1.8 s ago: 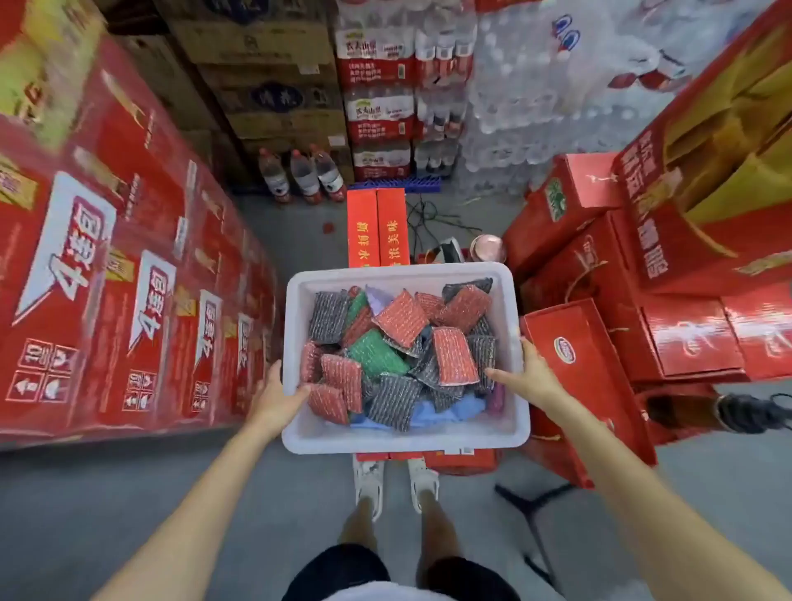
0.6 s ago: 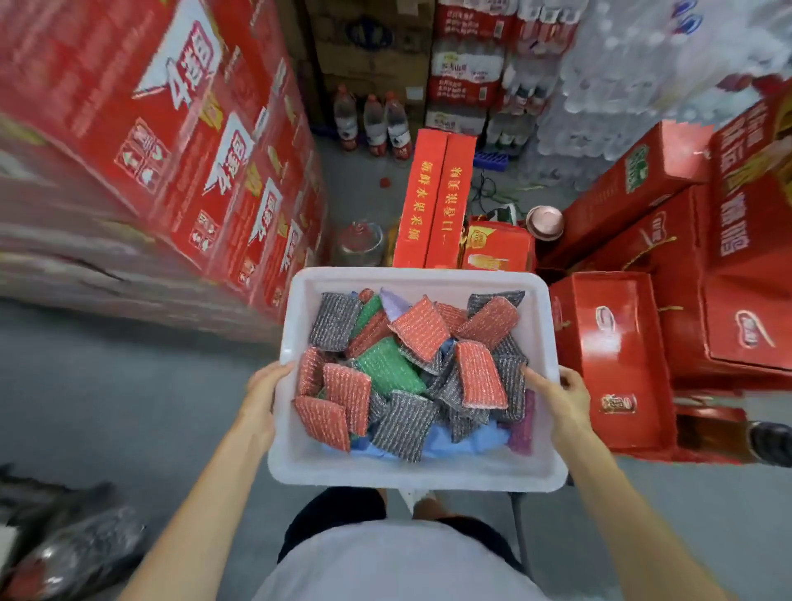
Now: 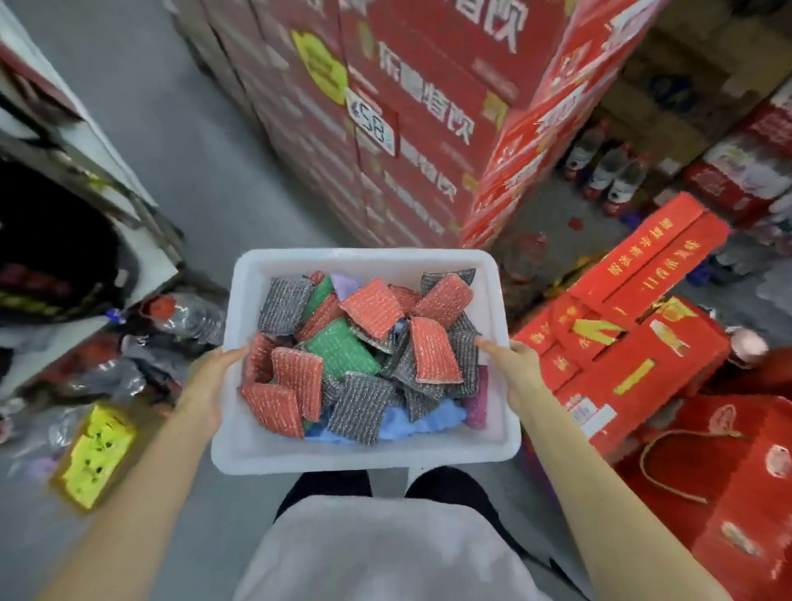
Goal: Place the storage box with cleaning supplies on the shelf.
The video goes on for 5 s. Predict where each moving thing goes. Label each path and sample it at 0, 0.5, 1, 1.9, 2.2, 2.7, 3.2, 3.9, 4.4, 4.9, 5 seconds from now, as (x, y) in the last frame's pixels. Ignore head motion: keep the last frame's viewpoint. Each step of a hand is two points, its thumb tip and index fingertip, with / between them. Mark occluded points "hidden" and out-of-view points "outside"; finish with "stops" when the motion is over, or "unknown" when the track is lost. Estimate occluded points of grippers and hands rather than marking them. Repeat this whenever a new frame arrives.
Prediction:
white plastic storage box: (366, 361) (242, 232) (180, 94) outside outside outside outside outside outside outside outside
left hand: (252, 345)/(251, 348) (96, 216)/(97, 228) (37, 57)/(40, 67) outside outside outside outside outside outside outside outside
right hand: (473, 342)/(485, 346) (274, 137)/(293, 145) outside outside outside outside outside outside outside outside outside

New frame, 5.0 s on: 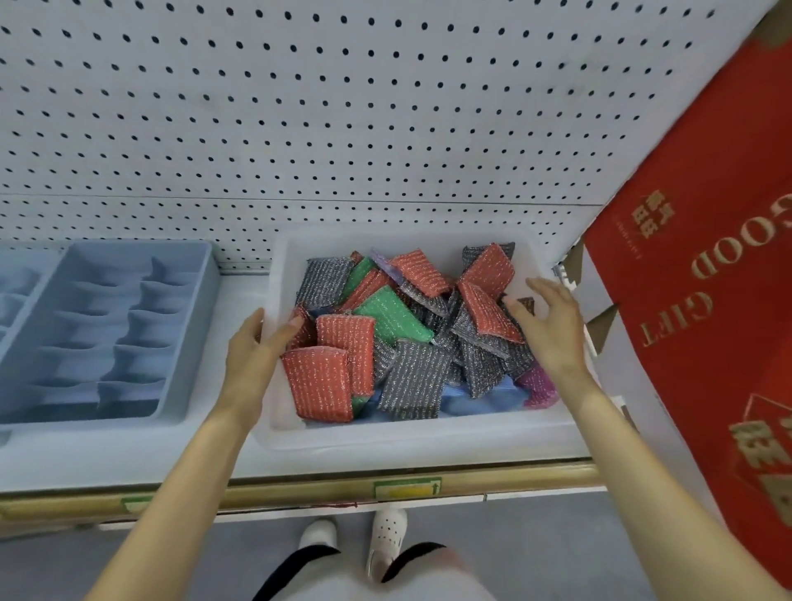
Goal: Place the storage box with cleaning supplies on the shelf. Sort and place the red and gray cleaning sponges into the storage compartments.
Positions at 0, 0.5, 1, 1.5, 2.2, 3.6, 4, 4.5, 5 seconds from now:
red cleaning sponge: (489, 312) (495, 309) (519, 313) (487, 304) outside (59, 261) (75, 271) (92, 272) (104, 268)
red cleaning sponge: (348, 347) (362, 351) (356, 353) (360, 322) (41, 330) outside outside outside outside
left hand: (299, 310)/(274, 301) (364, 338)/(353, 301) (360, 332)/(352, 307) (350, 302)/(351, 309) outside outside outside outside outside
right hand: (506, 298)/(526, 281) (485, 297)/(491, 292) (505, 311)/(519, 302) (483, 307)/(491, 291) (107, 290)/(105, 275) (125, 274)/(122, 263) (132, 290)/(127, 269) (135, 283)/(111, 256) (79, 246)/(85, 225)

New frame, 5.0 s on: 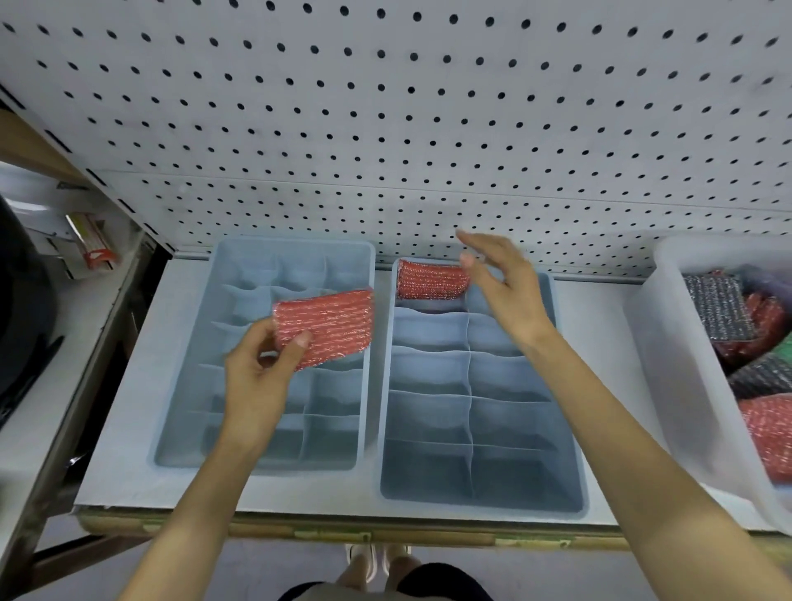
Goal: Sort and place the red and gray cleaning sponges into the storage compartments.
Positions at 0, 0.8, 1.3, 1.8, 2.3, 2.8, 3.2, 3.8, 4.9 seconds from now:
red cleaning sponge: (323, 327) (425, 286) (421, 290) (425, 290) (415, 282) stops
red cleaning sponge: (770, 436) (770, 436) (770, 436) (770, 436) (770, 436) (780, 447) outside (772, 375) (327, 385)
red cleaning sponge: outside outside outside outside outside outside outside outside (464, 304)
left hand: (305, 332)/(300, 318) (397, 351)/(388, 300) (399, 351)/(390, 296) (399, 352)/(389, 296) (511, 343)/(498, 301) outside/(787, 387) outside (786, 375)/(763, 352) (316, 384)/(305, 368)
right hand: (462, 257)/(460, 230) (450, 290)/(443, 275) (447, 293)/(441, 276) (455, 306)/(446, 280) (650, 370)/(640, 335) outside outside outside (486, 315)/(485, 290)

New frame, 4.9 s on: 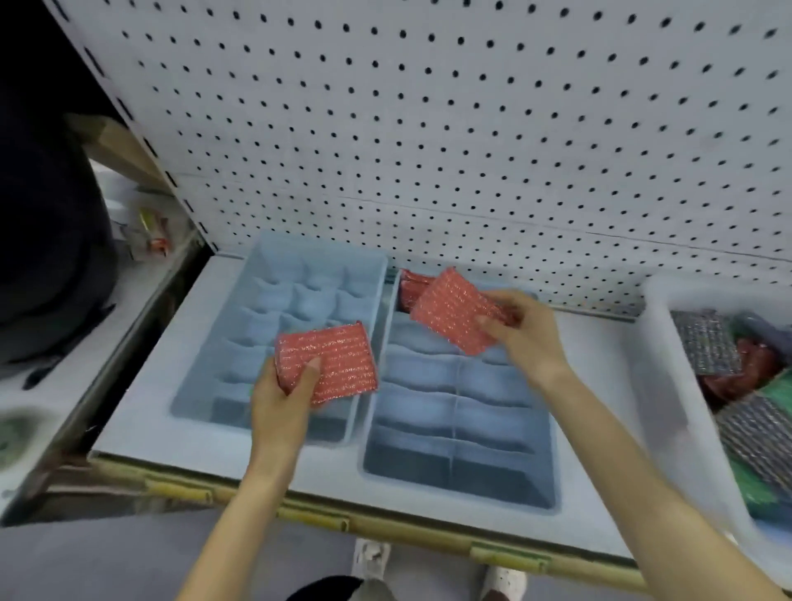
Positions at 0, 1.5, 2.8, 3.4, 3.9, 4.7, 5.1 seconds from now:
red cleaning sponge: (327, 363) (342, 353) (393, 356) (411, 316) stops
red cleaning sponge: (459, 311) (425, 294) (417, 295) stops
left hand: (317, 356)/(309, 343) (332, 346)/(321, 331) (389, 355)/(384, 339) (372, 375)/(361, 323) (379, 361)/(363, 333) (508, 336)/(485, 306) outside
right hand: (477, 320)/(478, 298) (437, 299)/(440, 282) (395, 356)/(383, 331) (424, 323)/(416, 303) (435, 329)/(425, 313) (689, 372)/(684, 342) outside

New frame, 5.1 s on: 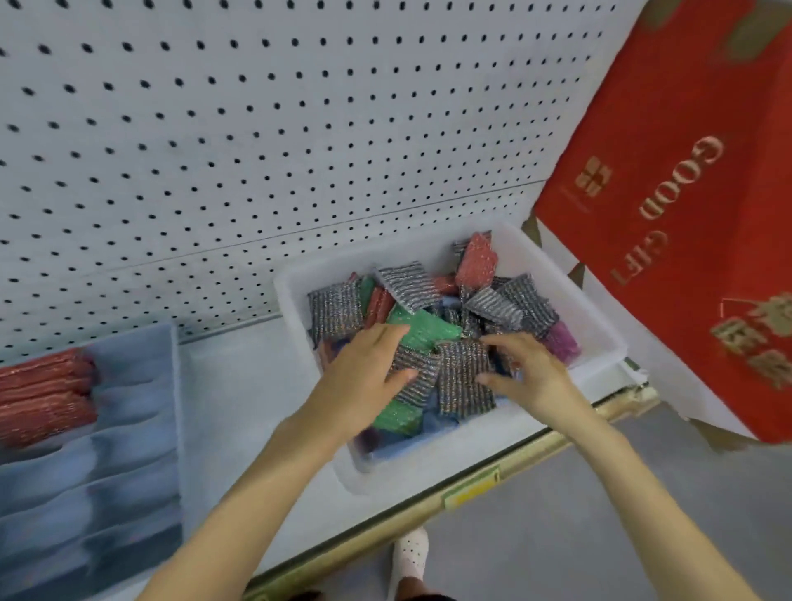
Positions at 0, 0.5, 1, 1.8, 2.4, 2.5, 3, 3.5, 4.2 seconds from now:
gray cleaning sponge: (464, 377) (458, 378) (433, 367) (425, 336) (342, 360) (299, 380) outside outside outside
gray cleaning sponge: (416, 374) (387, 371) (389, 361) (379, 342) (307, 376) (264, 398) outside outside outside
gray cleaning sponge: (494, 307) (494, 307) (494, 307) (520, 263) (380, 355) (346, 369) (35, 529) (12, 438) (30, 431)
left hand: (419, 365)/(412, 313) (401, 352)/(400, 342) (436, 366)/(413, 340) (426, 334)/(405, 321) (375, 371)/(338, 352) (337, 394)/(299, 374) outside outside outside
right hand: (476, 377)/(477, 340) (457, 375)/(460, 342) (432, 353)/(436, 335) (539, 267)/(538, 262) (396, 342)/(392, 325) (369, 353)/(362, 326) (57, 525)/(43, 504) (47, 431)/(18, 419) (61, 423)/(31, 413)

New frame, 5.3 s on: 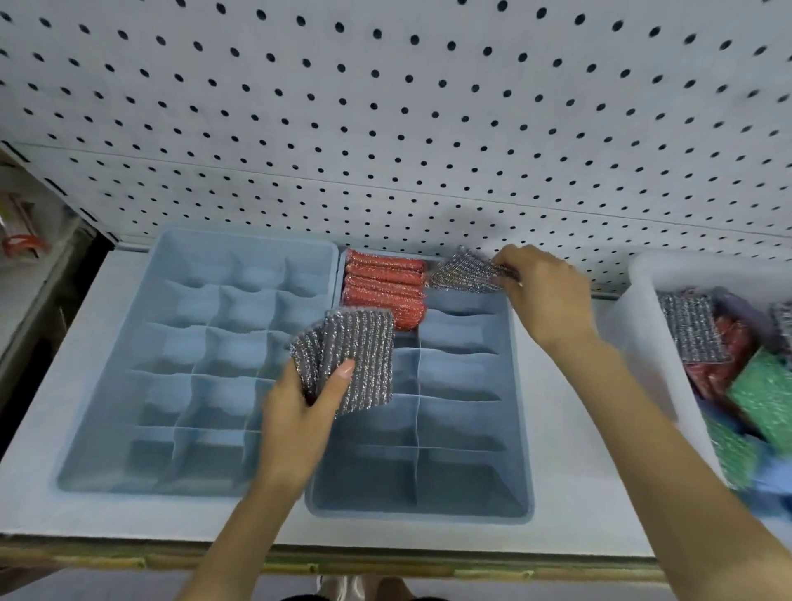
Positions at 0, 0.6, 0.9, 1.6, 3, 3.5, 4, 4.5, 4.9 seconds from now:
gray cleaning sponge: (358, 358) (363, 360) (369, 355) (456, 287) hidden (454, 281) stops
gray cleaning sponge: (308, 356) (311, 358) (315, 357) (369, 373) (469, 294) (454, 295) stops
gray cleaning sponge: (468, 273) (452, 284) (456, 275) stops
left hand: (345, 360)/(337, 348) (346, 363)/(335, 349) (348, 357)/(346, 344) (372, 376)/(363, 359) (361, 408)/(344, 348) (371, 396)/(349, 348) (371, 386)/(349, 341) stops
right hand: (506, 274)/(501, 265) (466, 291)/(472, 277) (462, 272)/(466, 263) (487, 300)/(471, 269) (504, 307)/(493, 281) (510, 312)/(483, 286) (482, 313)/(474, 292) (494, 338)/(459, 295) (489, 348)/(478, 290)

